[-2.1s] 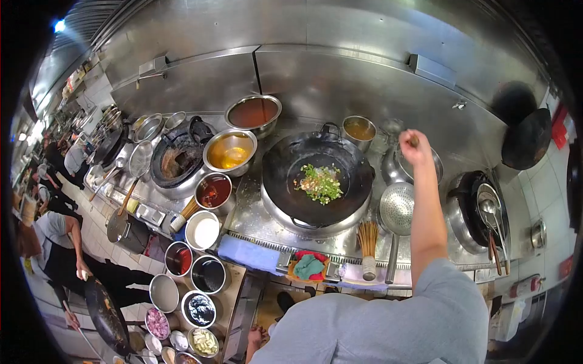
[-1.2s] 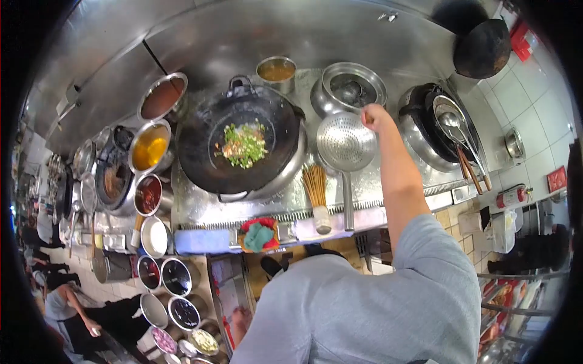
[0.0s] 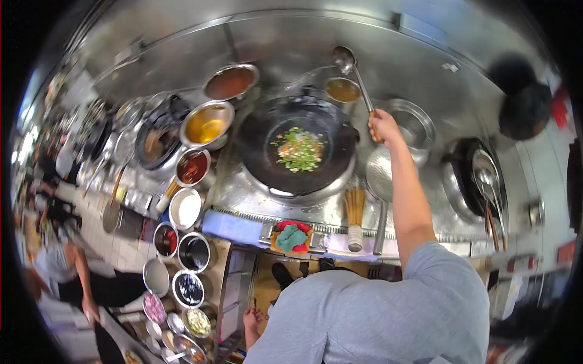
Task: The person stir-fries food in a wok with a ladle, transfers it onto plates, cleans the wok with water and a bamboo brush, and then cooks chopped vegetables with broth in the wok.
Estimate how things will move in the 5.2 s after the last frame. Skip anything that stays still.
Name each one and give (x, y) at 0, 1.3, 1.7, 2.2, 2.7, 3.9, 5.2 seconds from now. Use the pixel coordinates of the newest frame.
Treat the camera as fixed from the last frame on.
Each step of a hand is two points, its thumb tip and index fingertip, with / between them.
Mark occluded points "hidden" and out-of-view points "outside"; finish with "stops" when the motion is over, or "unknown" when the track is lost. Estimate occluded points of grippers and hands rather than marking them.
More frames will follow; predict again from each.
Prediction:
steel ladle with wooden handle: (360, 86) (430, 236) (431, 206) hidden hidden hidden hidden
bamboo wok brush: (354, 217) (360, 194) (359, 216) stops
left hand: (252, 307)/(255, 308) (369, 205)/(370, 192) (366, 252)/(372, 241) (312, 301)/(309, 294) outside (380, 344)/(383, 339) (346, 351)/(345, 350)
right hand: (371, 118)/(373, 119) (440, 266)/(438, 260) (426, 265)/(434, 247) (405, 243)/(403, 230) (272, 345)/(264, 340) outside outside

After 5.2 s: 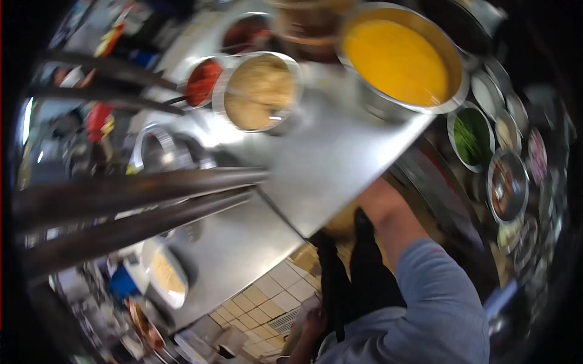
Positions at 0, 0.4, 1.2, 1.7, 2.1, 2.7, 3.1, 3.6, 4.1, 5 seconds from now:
left hand: (326, 316)/(323, 310) (329, 174)/(337, 168) (329, 173)/(334, 167) (325, 166)/(329, 157) (336, 167)/(345, 165) (328, 300)/(331, 294) (372, 283)/(371, 268) (414, 301)/(419, 288) (445, 302)/(444, 294) (460, 269)/(457, 268)
right hand: (296, 157)/(300, 145) (323, 161)/(323, 149) (337, 172)/(335, 171) (353, 149)/(353, 143) (355, 146)/(354, 141) (411, 296)/(412, 295) (369, 343)/(365, 340) (350, 337)/(348, 330) outside outside

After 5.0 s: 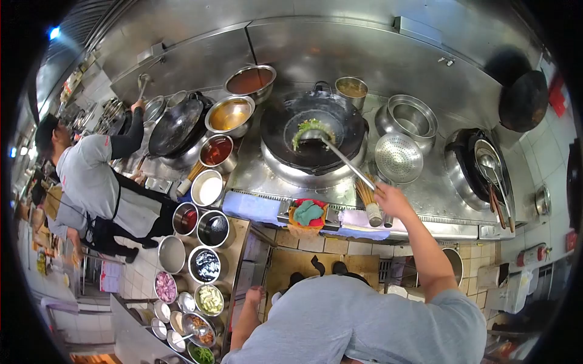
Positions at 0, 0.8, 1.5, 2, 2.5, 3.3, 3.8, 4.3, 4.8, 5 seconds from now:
steel ladle with wooden handle: (342, 157) (329, 138) (354, 134) (400, 198) (395, 207) stops
left hand: (262, 288)/(264, 288) (276, 301)/(275, 301) (274, 292)/(275, 292) (289, 282)/(287, 284) (306, 299)/(304, 299) outside outside outside outside outside
right hand: (377, 195)/(377, 185) (346, 183)/(349, 171) (370, 179)/(375, 164) (396, 245)/(403, 236) (385, 195)/(381, 185) (322, 322)/(323, 320) (324, 350)/(322, 346) (318, 359)/(316, 354) (334, 331)/(334, 326) (334, 332)/(335, 327)

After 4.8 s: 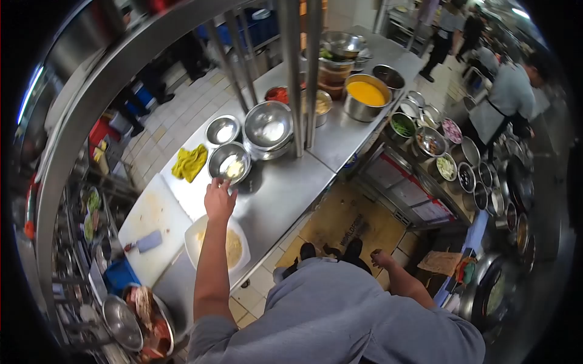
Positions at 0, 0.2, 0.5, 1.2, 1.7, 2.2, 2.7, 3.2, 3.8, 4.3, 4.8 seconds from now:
steel ladle with wooden handle: (435, 339) (435, 339) (435, 339) (435, 339) (435, 339) (435, 340) (477, 344) outside outside (465, 363) outside
bamboo wok brush: (450, 321) (450, 321) (450, 321) (450, 321) (450, 321) (450, 321) (450, 321) (450, 321) (450, 321) (466, 326) (449, 321)
orange cloth: (440, 263) (440, 263) (440, 263) (440, 263) (456, 264) (448, 260) (460, 265) stops
left hand: (233, 192)/(228, 183) (240, 187)/(238, 181) (251, 194)/(247, 187) (372, 189)/(366, 186) (448, 253)/(443, 250) (438, 246)/(431, 242) (421, 221)/(421, 220) (444, 232)/(441, 231) (468, 301)/(473, 307) (475, 327)/(479, 329) (455, 314)/(460, 316)
right hand: (369, 254)/(369, 256) (371, 255)/(370, 256) (369, 263)/(369, 263) (407, 277)/(403, 279) (447, 260)/(445, 259) (389, 317)/(389, 313) (452, 340)/(450, 340) outside outside (429, 359)/(422, 363) outside

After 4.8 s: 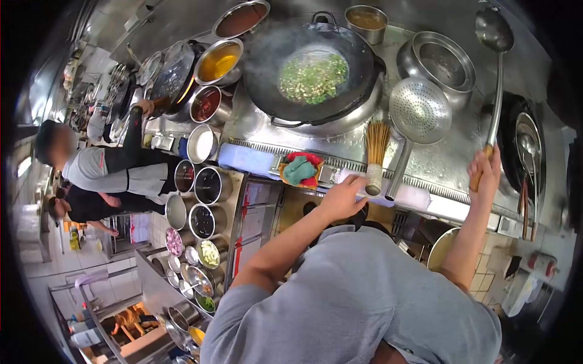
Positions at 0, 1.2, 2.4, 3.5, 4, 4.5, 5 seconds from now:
steel ladle with wooden handle: (498, 96) (479, 78) (405, 148) (353, 172) (408, 173) (407, 180) (407, 180)
left hand: (363, 202)/(365, 185) (277, 225)/(279, 226) (275, 219)/(276, 218) (273, 227)/(274, 225) (269, 233)/(269, 229) (281, 267)/(282, 263) (259, 262)/(259, 263)
right hand: (480, 152)/(486, 142) (480, 119)/(483, 110) (425, 197)/(410, 177) (346, 240)/(362, 221) (395, 225)/(409, 209) (361, 283)/(360, 284) (359, 285)/(357, 285)

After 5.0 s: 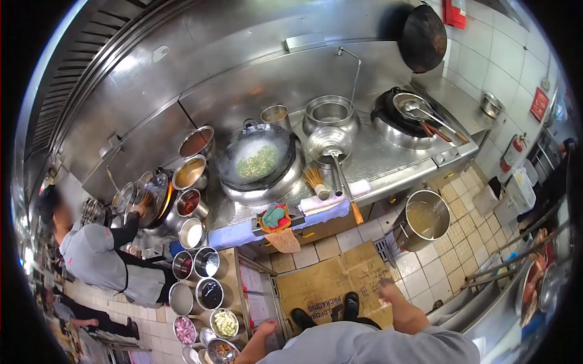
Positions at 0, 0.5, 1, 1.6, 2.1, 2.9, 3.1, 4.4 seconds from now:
left hand: (278, 324)/(278, 326) (305, 324)/(304, 323) (284, 348)/(285, 349) (297, 341)/(297, 341) (294, 352)/(292, 350) (294, 346)/(294, 346) stops
right hand: (377, 287)/(377, 291) (346, 305)/(346, 303) (379, 315)/(379, 315) (364, 317)/(365, 317) stops

